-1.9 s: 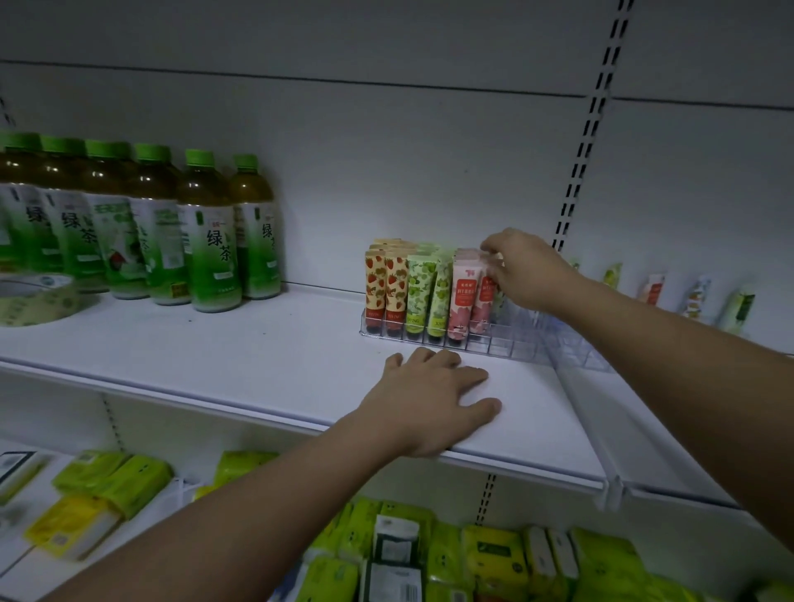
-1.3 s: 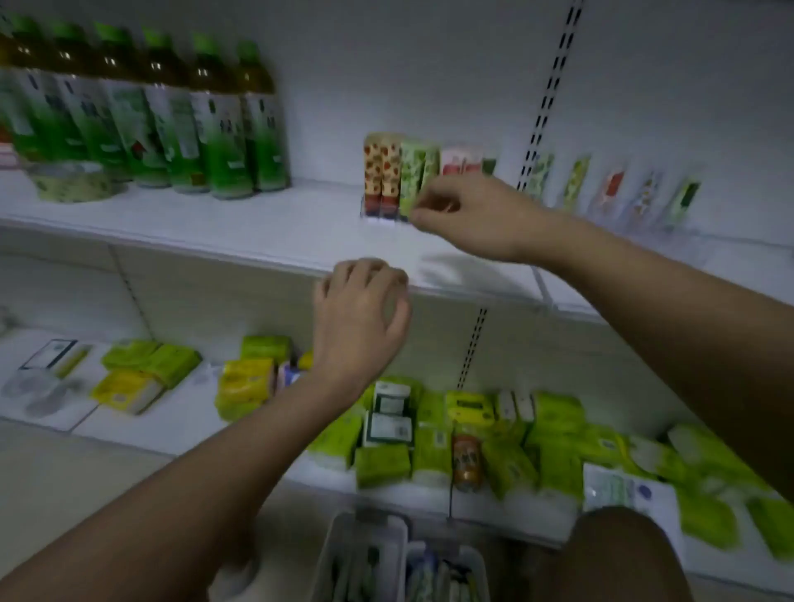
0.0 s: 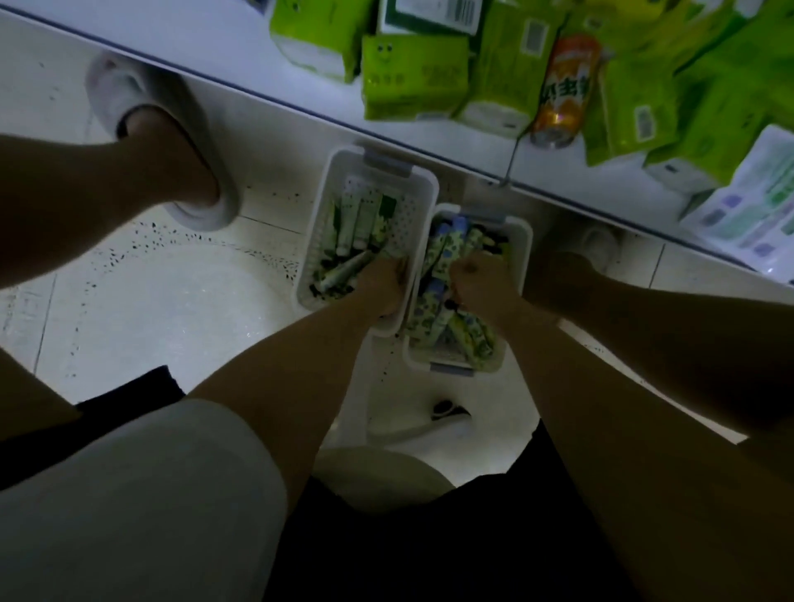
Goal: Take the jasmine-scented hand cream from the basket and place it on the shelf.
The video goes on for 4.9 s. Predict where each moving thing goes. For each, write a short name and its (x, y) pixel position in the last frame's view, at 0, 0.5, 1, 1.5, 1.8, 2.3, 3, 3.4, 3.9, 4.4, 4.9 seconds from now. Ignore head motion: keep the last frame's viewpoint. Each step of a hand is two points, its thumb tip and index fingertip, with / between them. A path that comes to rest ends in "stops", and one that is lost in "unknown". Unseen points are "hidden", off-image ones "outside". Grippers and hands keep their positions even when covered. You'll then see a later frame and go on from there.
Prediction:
pink rose hand cream tube: hidden (393, 260) (320, 245) (299, 251) (321, 194) hidden hidden hidden hidden hidden hidden
green jasmine hand cream tube: hidden hidden (351, 266) (357, 258) (396, 218) hidden hidden hidden hidden hidden hidden
left hand: (400, 273)/(403, 277) (395, 243)/(393, 251) (307, 218)/(322, 218) (289, 222)/(300, 224) (318, 161)/(330, 166) unknown
right hand: (456, 272)/(461, 282) (436, 256)/(435, 271) (345, 267)/(344, 262) (358, 257)/(357, 245) (400, 210)/(408, 172) unknown

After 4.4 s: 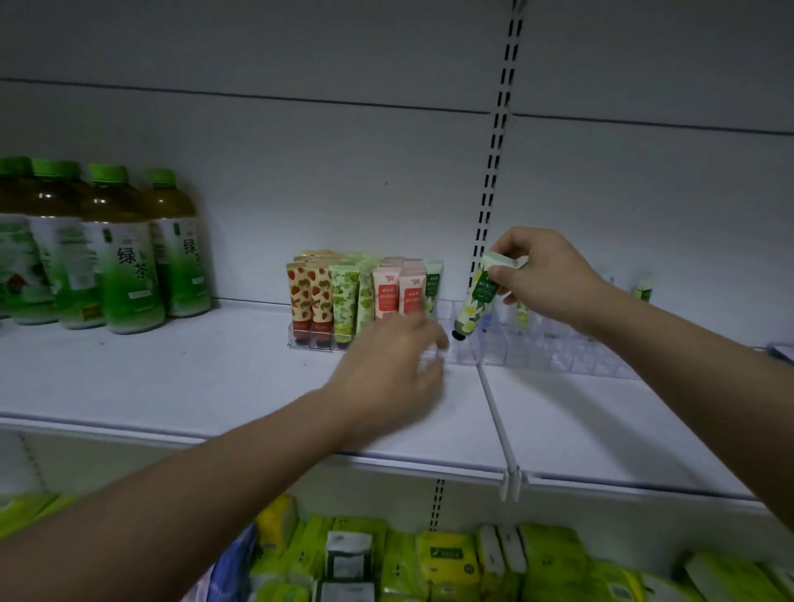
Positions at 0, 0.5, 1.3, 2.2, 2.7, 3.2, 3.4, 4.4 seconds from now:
green jasmine hand cream tube: (480, 295) (459, 268) (445, 294) stops
left hand: (445, 353)/(449, 339) (458, 396)/(458, 368) (440, 379)/(445, 372) outside outside outside outside outside
right hand: (491, 264)/(487, 259) (465, 240)/(458, 234) (450, 245)/(439, 242) outside outside outside outside outside

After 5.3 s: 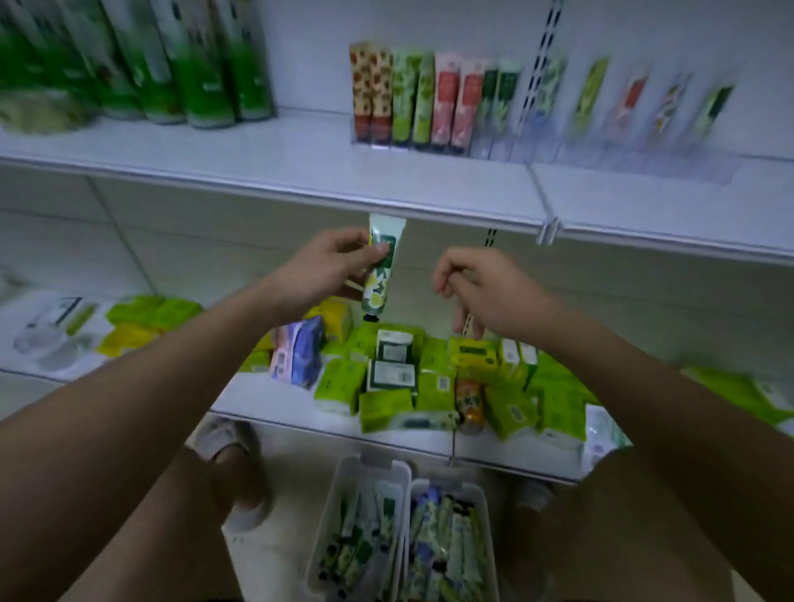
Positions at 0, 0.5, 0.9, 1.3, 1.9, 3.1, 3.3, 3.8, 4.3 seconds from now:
green jasmine hand cream tube: (381, 266) (363, 449) (360, 472) (338, 528) (331, 447) outside outside (492, 3) (506, 16)
green jasmine hand cream tube: hidden hidden hidden (364, 519) (378, 462) (587, 30) (571, 40) (530, 90) (525, 93)
left hand: (385, 248)/(389, 253) (367, 437)/(363, 444) (361, 463)/(362, 468) (335, 513)/(337, 515) (332, 437)/(332, 443) outside outside outside outside
right hand: (458, 278)/(440, 292) (454, 468)/(452, 478) (399, 465)/(399, 471) (354, 511)/(375, 510) (365, 453)/(376, 457) outside outside (536, 51)/(531, 48) (528, 69)/(518, 79)

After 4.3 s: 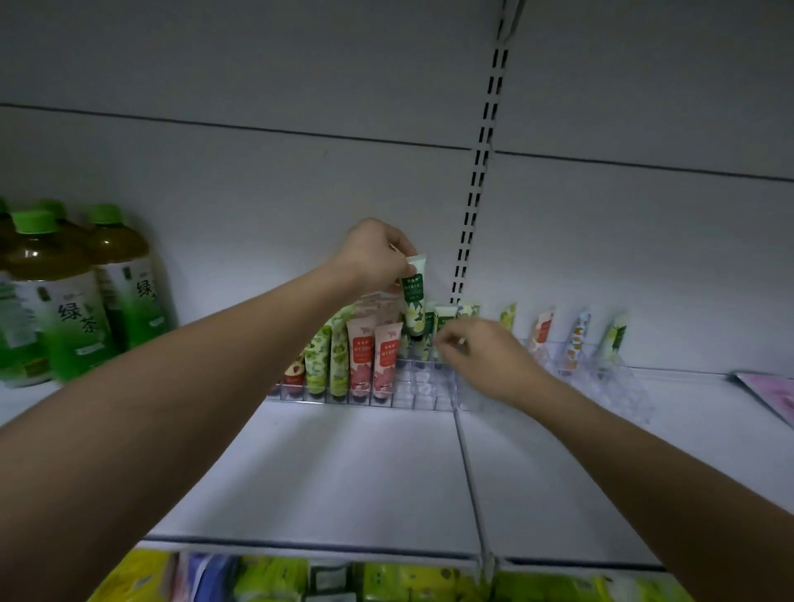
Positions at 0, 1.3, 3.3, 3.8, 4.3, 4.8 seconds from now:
green jasmine hand cream tube: (414, 297) (406, 344) stops
left hand: (407, 270)/(413, 266) (426, 338)/(416, 332) outside outside outside outside
right hand: (441, 343)/(433, 346) (440, 468)/(437, 431) outside outside outside outside

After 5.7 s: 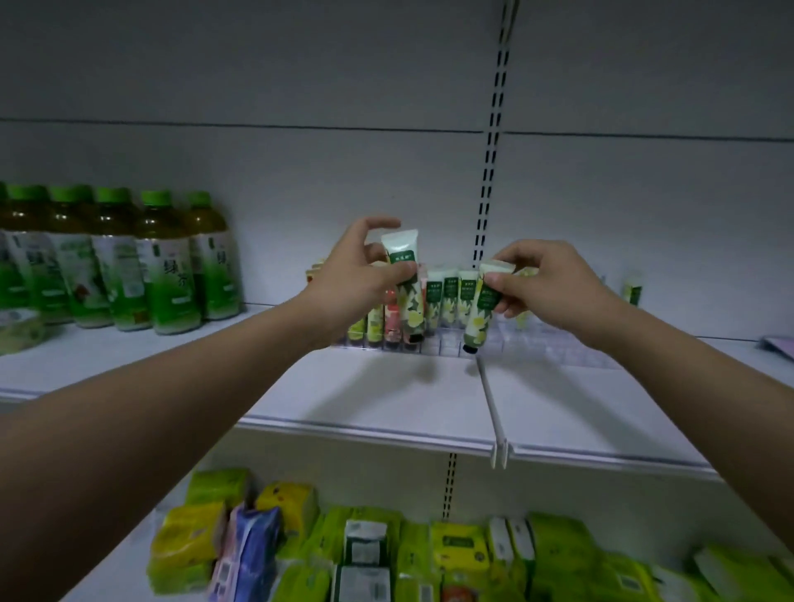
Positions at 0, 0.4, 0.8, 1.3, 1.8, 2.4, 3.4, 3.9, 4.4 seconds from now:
green jasmine hand cream tube: (407, 284) (439, 269) (441, 276) (451, 285) (451, 290) stops
green jasmine hand cream tube: (485, 305) (485, 279) (486, 277) (482, 282) (480, 281) (467, 300) hidden hidden hidden
left hand: (412, 264)/(403, 229) (446, 240)/(446, 238) (449, 249)/(446, 241) (456, 256)/(458, 248) (475, 269)/(486, 259) (459, 379)/(468, 365) outside outside outside
right hand: (489, 276)/(487, 272) (496, 249)/(488, 244) (502, 244)/(489, 246) (496, 247)/(483, 250) (494, 247)/(480, 248) (473, 269)/(461, 268) outside outside outside

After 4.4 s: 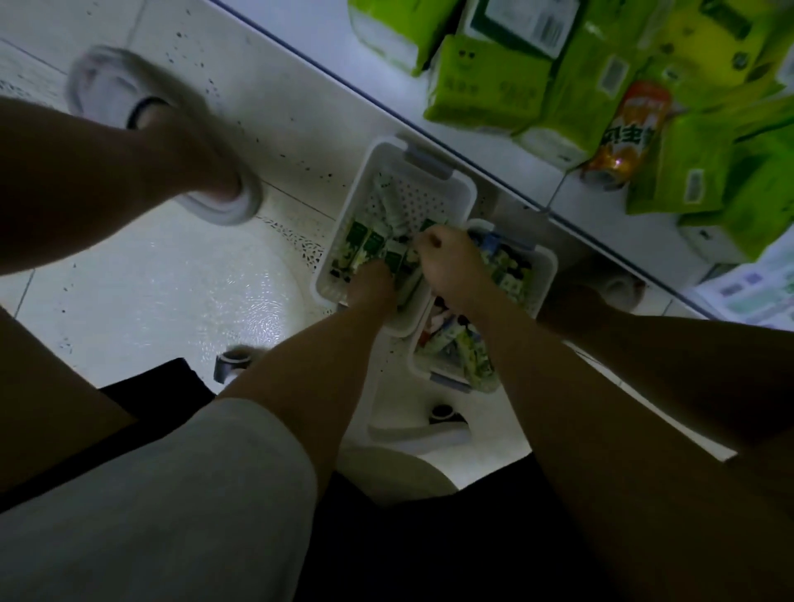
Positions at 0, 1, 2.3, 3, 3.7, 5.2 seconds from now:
green jasmine hand cream tube: (391, 259) (378, 197) hidden hidden hidden hidden
left hand: (386, 281)/(381, 282) (378, 230)/(365, 207) unknown
right hand: (419, 237)/(424, 258) (403, 217)/(401, 224) unknown

